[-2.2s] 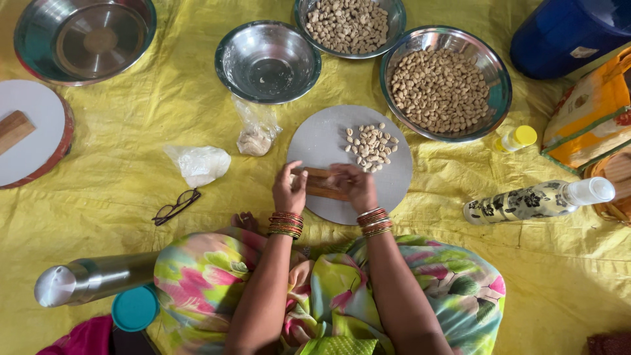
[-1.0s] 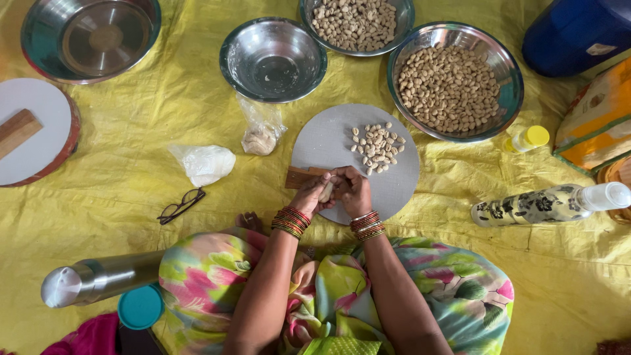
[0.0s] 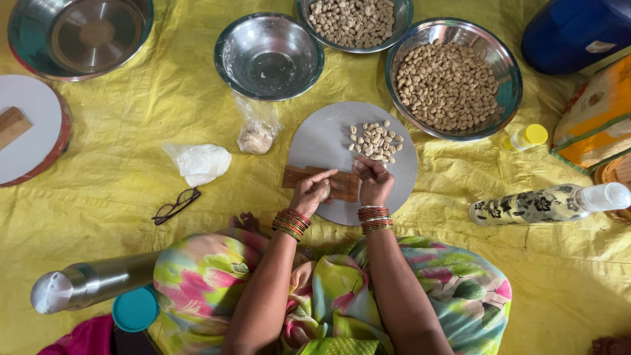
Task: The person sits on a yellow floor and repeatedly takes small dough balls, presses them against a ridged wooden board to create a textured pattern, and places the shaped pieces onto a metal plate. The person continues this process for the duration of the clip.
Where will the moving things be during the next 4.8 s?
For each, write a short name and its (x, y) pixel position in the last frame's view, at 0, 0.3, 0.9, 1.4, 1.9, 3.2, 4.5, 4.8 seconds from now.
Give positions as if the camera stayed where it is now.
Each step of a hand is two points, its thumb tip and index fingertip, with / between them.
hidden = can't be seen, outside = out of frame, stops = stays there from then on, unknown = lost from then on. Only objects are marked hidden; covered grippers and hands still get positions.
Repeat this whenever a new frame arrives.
lump of pale dough: (323, 189) (306, 188) (295, 187) (286, 185) (277, 187) (289, 186) hidden hidden
small dough piece: hidden (369, 169) (348, 167) (348, 169) (348, 171) (329, 179) (338, 180) (335, 176)
left hand: (329, 181)/(336, 170) (297, 163)/(312, 184) (304, 165)/(311, 187) (293, 174)/(281, 172) (292, 173)/(283, 186) (301, 169)/(301, 177) (297, 170)/(294, 184) (292, 167)/(293, 183)
right hand: (370, 165)/(365, 161) (357, 162)/(362, 158) (347, 165)/(345, 164) (342, 175)/(335, 171) (349, 170)/(348, 164) (334, 179)/(333, 175) (347, 181)/(344, 179) (339, 178)/(341, 176)

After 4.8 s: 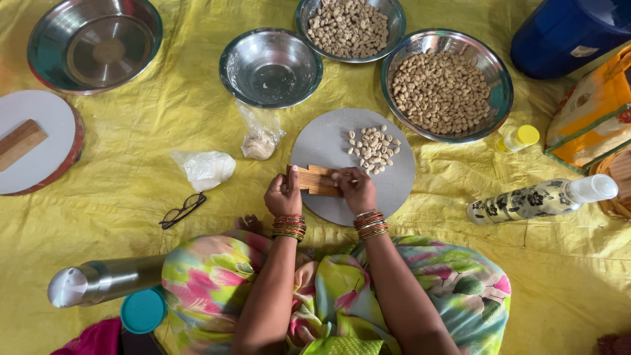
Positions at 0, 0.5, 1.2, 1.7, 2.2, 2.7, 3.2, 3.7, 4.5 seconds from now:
small dough piece: (335, 177) (367, 172) hidden hidden hidden hidden hidden hidden hidden
pile of shaped dough shells: (375, 149) (375, 149) (380, 145) (378, 149) (377, 148) (370, 144) stops
left hand: (294, 167)/(295, 183) (286, 172)/(284, 185) stops
right hand: (339, 178)/(341, 176) (378, 159)/(372, 156) (356, 151)/(352, 132) (329, 154)/(348, 132) (331, 158)/(337, 137) (335, 154)/(357, 133) (361, 162)/(354, 163) (368, 153)/(355, 145) (383, 165)/(381, 177)

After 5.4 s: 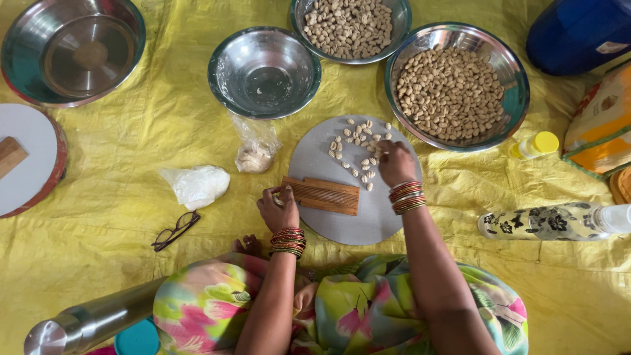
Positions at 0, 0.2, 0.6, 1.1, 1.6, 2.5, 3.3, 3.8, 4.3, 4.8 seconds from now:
right hand: (383, 157)/(379, 147) (371, 156)/(361, 140) (368, 161)/(354, 148) (396, 148)/(395, 135) (398, 146)/(390, 126) (397, 152)/(391, 150) (369, 161)/(354, 159) (359, 167)/(348, 156) (395, 155)/(375, 151) (402, 148)/(387, 147)

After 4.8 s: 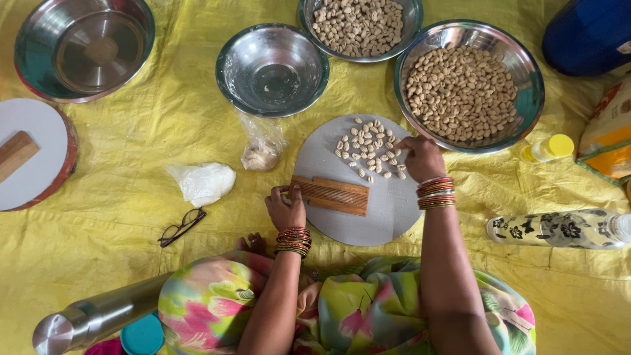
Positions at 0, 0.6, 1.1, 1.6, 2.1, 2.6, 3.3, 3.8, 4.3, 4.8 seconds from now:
lump of pale dough: (286, 198) (286, 197) (285, 198) (283, 193) (275, 192) (325, 189) (337, 199) (345, 207) (340, 203) (298, 211)
left hand: (297, 186)/(287, 190) (297, 186)/(288, 189) (295, 187)/(286, 190) (293, 183)/(287, 189) (285, 185)/(271, 184) (338, 188)/(335, 174) (336, 182)/(348, 179) (346, 193)/(353, 203) (343, 193)/(346, 197) (321, 223)/(308, 220)
right hand: (411, 148)/(395, 147) (412, 165)/(399, 172) (420, 152)/(406, 150) (378, 176)/(365, 173) (400, 191)/(386, 187) (387, 183)/(384, 161) (344, 197)/(338, 185) (355, 199)/(347, 195) (362, 188)/(353, 184) (388, 170)/(385, 164)

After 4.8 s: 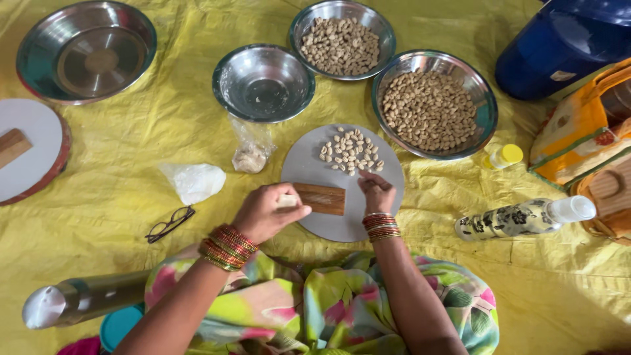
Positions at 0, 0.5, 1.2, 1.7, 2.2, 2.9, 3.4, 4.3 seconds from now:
ridged wooden board: (311, 198) (311, 198) (311, 198) (311, 199) (314, 193) (315, 185) (316, 183) (324, 194)
flat wooden base slat: (320, 200) (320, 200) (320, 200) (320, 200) (320, 200) (320, 200) (320, 200) (338, 194)
lump of pale dough: (287, 201) (241, 172) (261, 187) hidden hidden hidden hidden hidden
left hand: (307, 211)/(295, 210) (260, 175)/(246, 168) (261, 175)/(259, 160) (281, 187)/(276, 186) (288, 185)/(280, 191) (301, 177)/(291, 186) (301, 177)/(293, 188) (302, 190)/(290, 200)
right hand: (366, 179)/(363, 172) (353, 176)/(351, 177) (356, 191)/(351, 180) (361, 189)/(354, 178) (359, 174)/(356, 173) (353, 177)/(349, 179) (347, 183)/(345, 181) (364, 183)/(361, 182)

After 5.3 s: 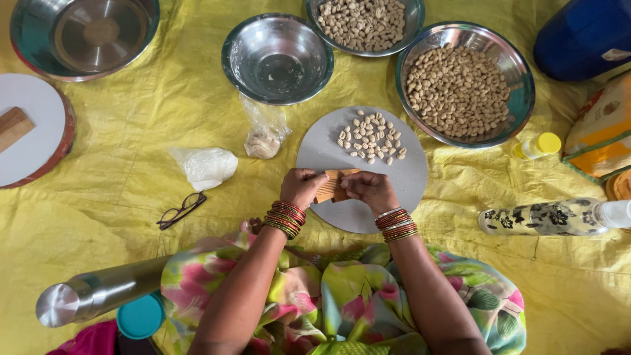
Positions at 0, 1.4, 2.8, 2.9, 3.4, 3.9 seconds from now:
ridged wooden board: (326, 185) (344, 186) (341, 183) stops
small dough piece: (345, 183) (353, 181) (388, 158) hidden hidden hidden
left hand: (326, 175)/(318, 191) (326, 173)/(320, 188) (313, 168)/(296, 180) (325, 179)/(316, 178) (330, 172)/(340, 170) (335, 176)/(344, 189)
right hand: (348, 183)/(346, 180) (361, 181)/(358, 177) (390, 162)/(389, 157) (386, 156)/(378, 152) (337, 188)/(332, 172) (341, 186)/(336, 178)

